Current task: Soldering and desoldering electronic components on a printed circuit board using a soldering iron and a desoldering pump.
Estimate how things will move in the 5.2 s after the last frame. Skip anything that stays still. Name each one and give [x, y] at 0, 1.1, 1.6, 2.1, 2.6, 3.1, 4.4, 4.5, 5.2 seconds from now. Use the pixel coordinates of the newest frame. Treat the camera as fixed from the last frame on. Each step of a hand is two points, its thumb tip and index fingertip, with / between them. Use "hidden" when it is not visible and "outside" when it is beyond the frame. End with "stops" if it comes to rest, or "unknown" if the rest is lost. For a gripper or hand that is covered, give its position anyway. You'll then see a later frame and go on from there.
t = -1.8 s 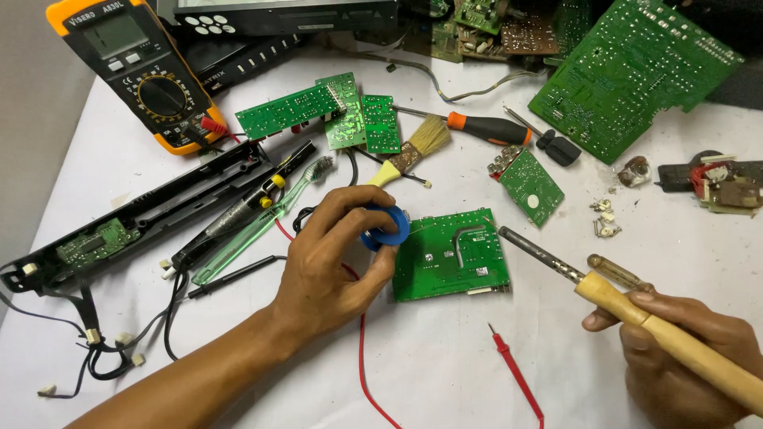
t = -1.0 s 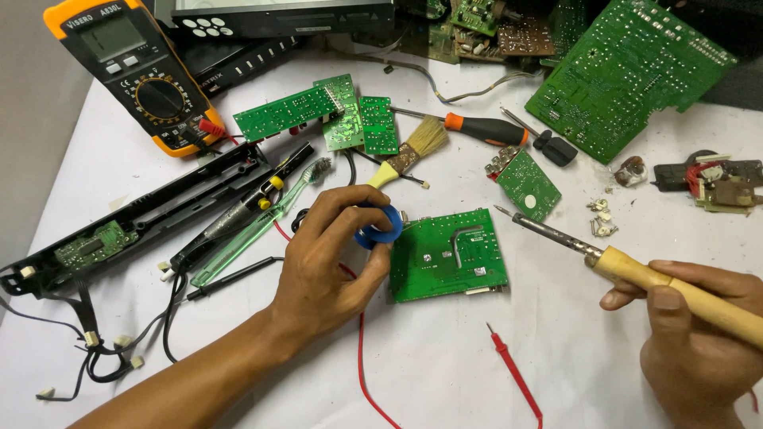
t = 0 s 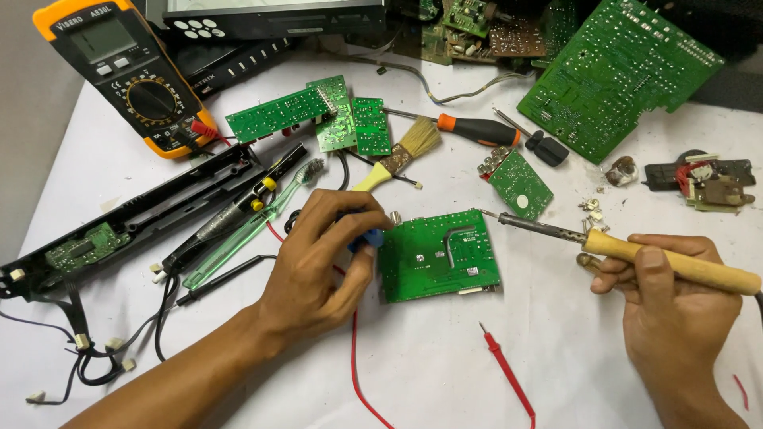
wooden-handled soldering iron: [612, 247] [614, 244] [615, 257] [608, 261] stops
blue solder wire spool: [367, 238] hidden hidden [382, 244] [388, 241] [392, 238] stops
green circuit board with metal connectors: [439, 256] [439, 254] [428, 274] stops
left hand: [367, 243]/[386, 224] [411, 275]/[415, 270] [411, 332]/[418, 303] [390, 255]/[400, 230] [387, 248]/[409, 235] [391, 254]/[410, 239] stops
right hand: [648, 243]/[642, 243] [658, 239]/[643, 241] [658, 246]/[656, 260] [653, 252]/[649, 262] [650, 252]/[644, 262] [646, 253]/[639, 261] [649, 255]/[641, 263] [652, 256]/[648, 266] [648, 255]/[642, 263]

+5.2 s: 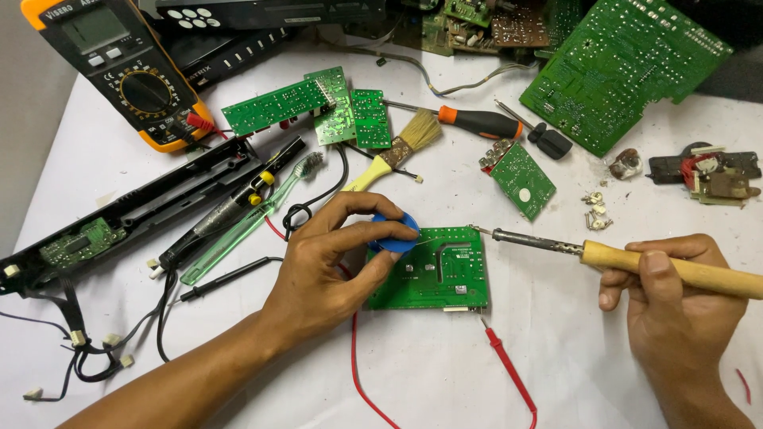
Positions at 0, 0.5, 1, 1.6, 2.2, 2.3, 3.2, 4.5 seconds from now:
blue solder wire spool: [395, 232] [395, 232] [395, 233] [396, 233] [403, 228] [410, 224] [427, 218] [429, 217]
left hand: [397, 249]/[414, 234] [396, 248]/[414, 233] [397, 249]/[414, 235] [397, 249]/[414, 234] [395, 248]/[416, 217] [406, 245]/[425, 214] [426, 234]/[433, 217] [429, 232]/[433, 219]
right hand: [652, 248]/[645, 256] [653, 248]/[644, 256] [663, 248]/[655, 259] [658, 251]/[649, 259] [663, 252]/[654, 258] [671, 253]/[664, 258] [663, 254]/[654, 259] [649, 256]/[643, 261]

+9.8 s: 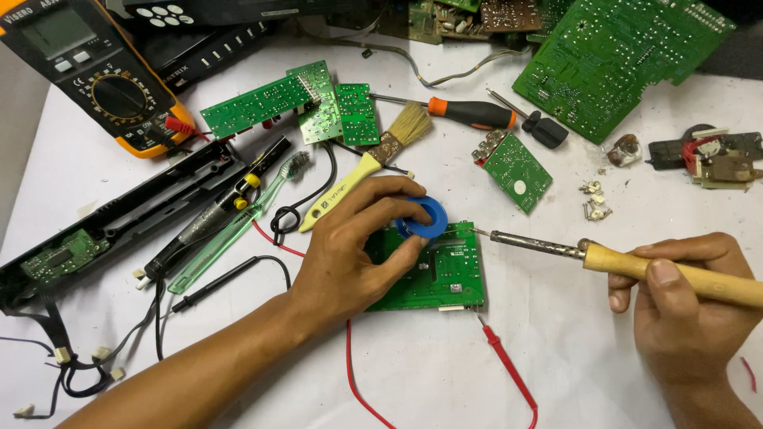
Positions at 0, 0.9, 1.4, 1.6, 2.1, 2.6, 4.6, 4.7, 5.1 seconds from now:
wooden-handled soldering iron: [607, 261] [609, 262] [609, 262] [608, 262] [609, 262] [611, 262] hidden outside [721, 239]

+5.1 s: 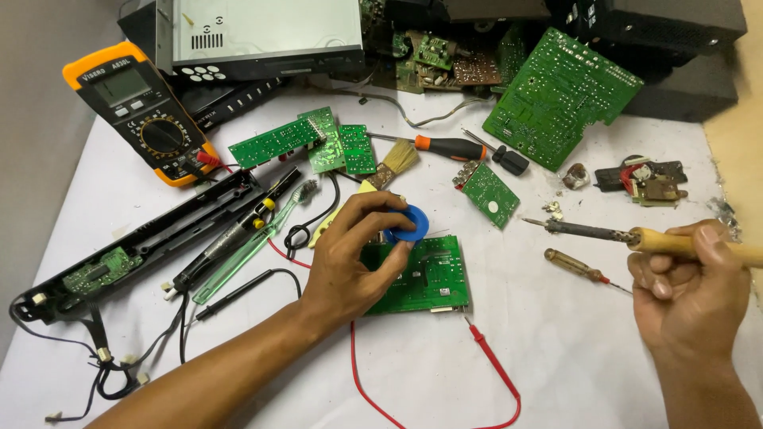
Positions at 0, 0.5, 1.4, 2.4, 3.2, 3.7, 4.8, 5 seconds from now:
wooden-handled soldering iron: [652, 241] [647, 244] [626, 247] [565, 265] [568, 272] [534, 282] [587, 235] [583, 235]
blue solder wire spool: [407, 224] [397, 208] stops
translucent green toothbrush: [255, 242] [255, 242] [255, 242] [329, 200] [372, 205] [395, 210] [405, 218] [433, 230]
left hand: [407, 239]/[410, 227] [396, 220]/[396, 210] [272, 206]/[257, 210] [326, 221]/[341, 174] [335, 242]/[386, 180] [351, 245]/[400, 192] [377, 242]/[415, 201] [388, 251]/[439, 216]
right hand: [698, 233]/[682, 244] [696, 233]/[678, 247] [683, 241]/[665, 249] [576, 299]/[578, 276] [572, 310]/[574, 281] [563, 321]/[535, 298] [627, 237]/[608, 243] [619, 233]/[603, 240]

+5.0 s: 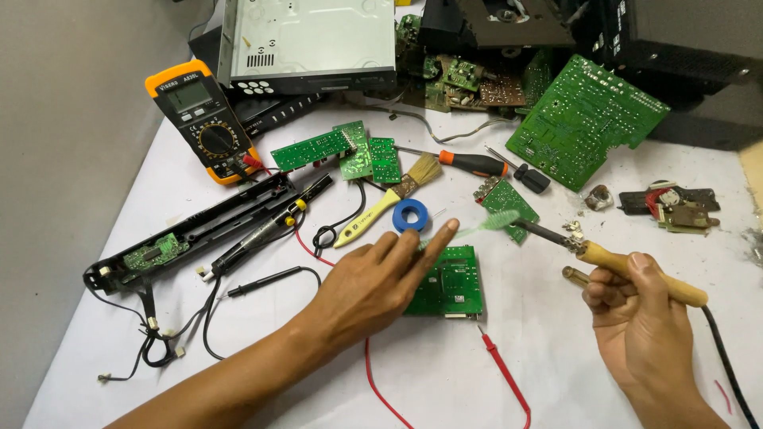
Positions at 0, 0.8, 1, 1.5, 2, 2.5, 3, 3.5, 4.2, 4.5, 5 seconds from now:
wooden-handled soldering iron: [598, 256] [599, 256] [612, 254] [588, 267] [582, 269] [593, 293] [564, 322] [560, 326] [597, 295] [658, 246] [643, 245]
translucent green toothbrush: [446, 238] [422, 221] [411, 212] [434, 265] [427, 255] [346, 191] [334, 195] [321, 197] [300, 237] [293, 245] [293, 245]
left hand: [403, 256]/[452, 225] [391, 244]/[432, 208] [359, 256]/[411, 196] [427, 274]/[458, 258] [417, 264]/[441, 247] [343, 200]/[359, 176] [336, 205]/[343, 179] [317, 204]/[315, 199] [297, 236]/[290, 229] [380, 258]/[370, 245] [396, 335]/[374, 255]
right hand: [635, 255]/[619, 262] [638, 255]/[626, 265] [651, 254]/[635, 260] [623, 281]/[615, 271] [611, 283]/[603, 273] [617, 316]/[622, 298] [578, 356]/[587, 336] [588, 372]/[575, 336] [625, 334]/[619, 294] [692, 261]/[679, 248] [677, 257]/[665, 249]

